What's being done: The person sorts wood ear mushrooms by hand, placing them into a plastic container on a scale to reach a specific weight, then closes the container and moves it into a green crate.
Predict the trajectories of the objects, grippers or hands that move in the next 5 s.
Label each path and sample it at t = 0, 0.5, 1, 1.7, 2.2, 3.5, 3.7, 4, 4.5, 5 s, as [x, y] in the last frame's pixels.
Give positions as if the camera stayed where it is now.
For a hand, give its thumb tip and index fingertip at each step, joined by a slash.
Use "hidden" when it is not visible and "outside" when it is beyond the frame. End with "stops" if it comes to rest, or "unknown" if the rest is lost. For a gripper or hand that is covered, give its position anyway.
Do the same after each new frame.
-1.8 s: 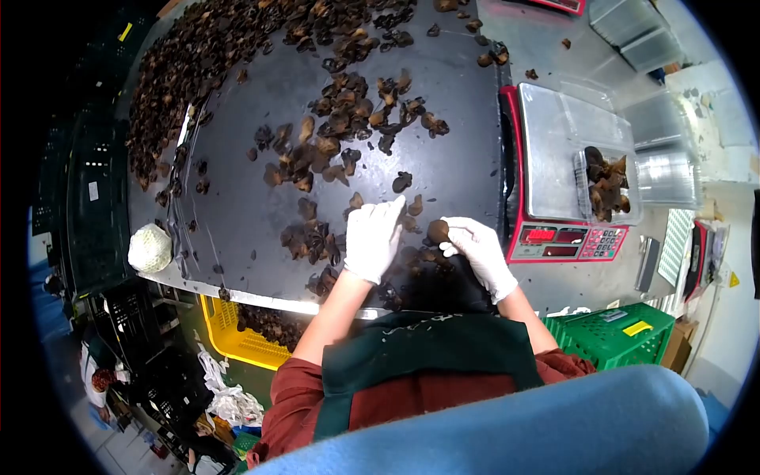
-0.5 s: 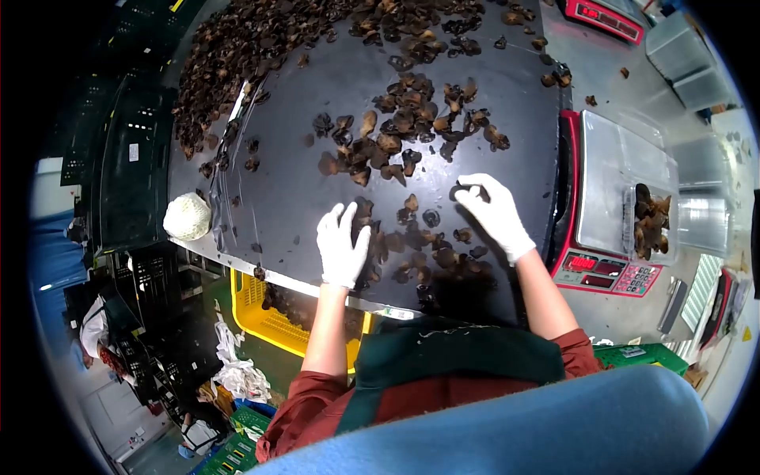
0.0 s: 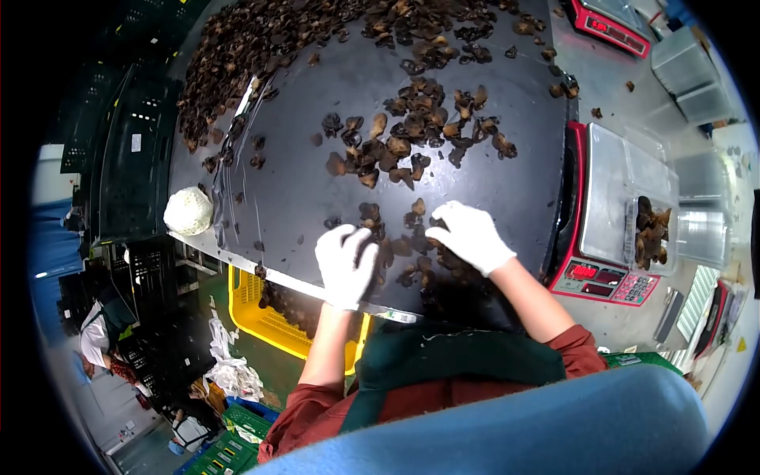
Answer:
handful of wood ear mushrooms: [439, 223] [469, 235] [467, 237] [663, 248] [658, 246] hidden hidden hidden hidden hidden
handful of wood ear mushrooms: hidden hidden hidden hidden hidden hidden hidden [420, 272] [402, 267] [413, 238]
small pile of wood ear mushroom scraps: [404, 249] [404, 249] [404, 249] [404, 249] [404, 249] [412, 271] [382, 266] [370, 268] [376, 261] [411, 261]
left hand: [371, 247]/[366, 232] [401, 250]/[399, 244] [421, 235]/[418, 228] [373, 209]/[365, 198] [348, 219]/[340, 212] [336, 252]/[328, 227] [321, 259]/[319, 239] [340, 279]/[343, 271] [360, 269]/[355, 255] [380, 263]/[375, 247]
right hand: [433, 230]/[441, 220] [468, 217]/[461, 218] [450, 239]/[444, 228] [662, 243]/[668, 232] [631, 264]/[635, 256] [495, 270]/[478, 262] [449, 266]/[431, 265] [408, 272]/[395, 261] [382, 273]/[379, 263] [405, 244]/[398, 226]

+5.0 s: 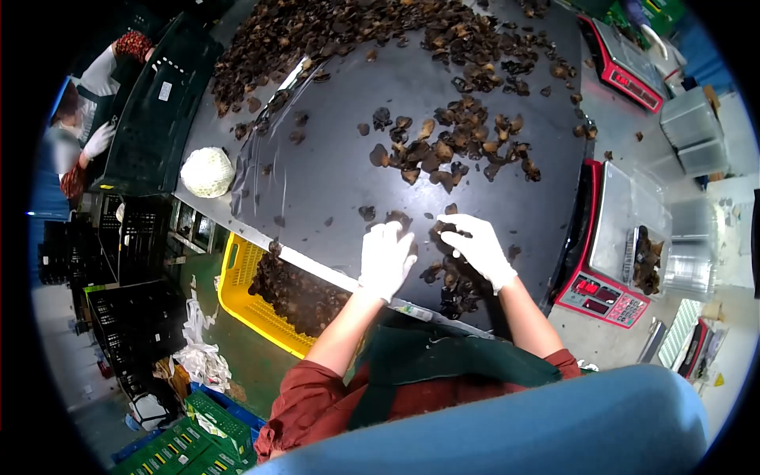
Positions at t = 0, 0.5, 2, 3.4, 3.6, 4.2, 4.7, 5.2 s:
handful of wood ear mushrooms: [449, 234] [468, 245] [454, 274] [653, 260] [653, 260] hidden hidden hidden
small pile of wood ear mushroom scraps: [437, 259] [440, 252] [440, 252] [440, 252] [458, 262] [456, 261] [460, 259] [463, 256]
left hand: [412, 254]/[410, 238] [358, 231]/[363, 214] [456, 281]/[442, 239] [389, 220]/[392, 208] [416, 232]/[422, 223] [444, 311]/[454, 297] [422, 263]/[429, 246] [451, 247]/[456, 233]
right hand: [444, 237]/[437, 221] [467, 223]/[449, 216] [446, 254]/[431, 243] [516, 288]/[516, 282] [488, 296]/[489, 286] [492, 306]/[488, 293] [485, 288]/[486, 283] [505, 268]/[505, 259]

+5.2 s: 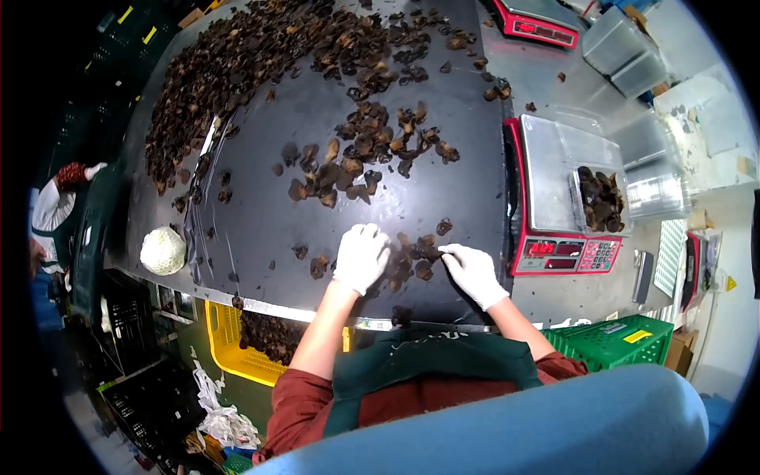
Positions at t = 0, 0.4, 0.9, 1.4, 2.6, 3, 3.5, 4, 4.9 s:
single wood ear mushroom: [437, 253] [451, 257] [553, 221] hidden hidden hidden hidden hidden hidden
small pile of wood ear mushroom scraps: [401, 259] [389, 261] [389, 261] [389, 261] [365, 272] [264, 326] [267, 336] hidden hidden
left hand: [387, 254]/[387, 239] [346, 272]/[334, 247] [312, 276]/[298, 256] [309, 272]/[297, 253] [359, 244]/[365, 226] [255, 303]/[257, 299] [246, 253]/[243, 239] [210, 143]/[198, 137] [208, 64]/[215, 59]
right hand: [445, 257]/[443, 248] [451, 263]/[451, 261] [557, 231]/[554, 221] [517, 236]/[513, 223] [377, 294]/[381, 237] [269, 340]/[255, 305] [429, 220]/[426, 203] [432, 161]/[429, 147] [429, 150]/[432, 141]

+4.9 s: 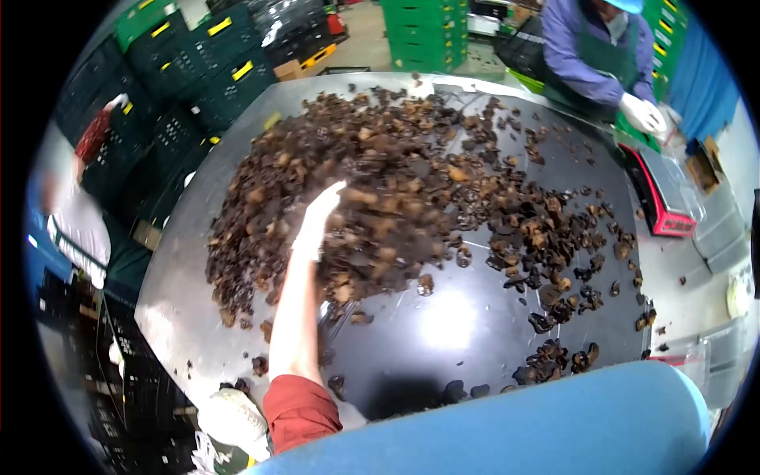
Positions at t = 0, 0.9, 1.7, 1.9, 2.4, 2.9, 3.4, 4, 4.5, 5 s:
large heap of wood ear mushrooms: [386, 232] [422, 265] [444, 269] [451, 284] [458, 286] [503, 295] [491, 302] [516, 367] [546, 429] [546, 434]
left hand: [339, 193]/[346, 182] [273, 227]/[254, 223] [343, 227]/[325, 201] [320, 315]/[278, 261] [397, 210]/[379, 170] [502, 333]/[511, 260] [422, 270]/[400, 230] [519, 315]/[519, 283] [572, 411]/[589, 377] [391, 405]/[374, 376]
right hand: [591, 399]/[596, 390] [590, 398]/[596, 389] [589, 400]/[596, 390] [590, 400]/[597, 389] [591, 398]/[598, 389] [599, 371]/[605, 358] [564, 228]/[564, 210] [550, 310]/[541, 283] [593, 396]/[592, 373] [610, 454]/[627, 430]

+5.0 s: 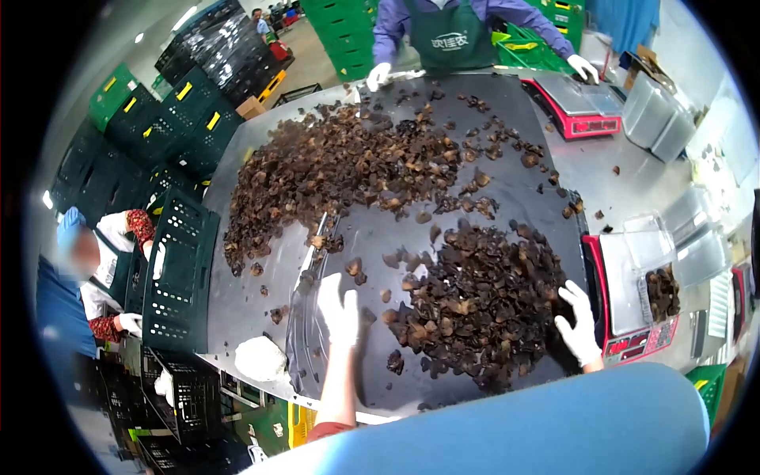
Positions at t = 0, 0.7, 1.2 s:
left hand: [352, 294]/[337, 276] [498, 373]/[501, 346] [477, 405]/[476, 393]
right hand: [557, 319]/[562, 291] [512, 382]/[516, 354] [542, 399]/[538, 395]

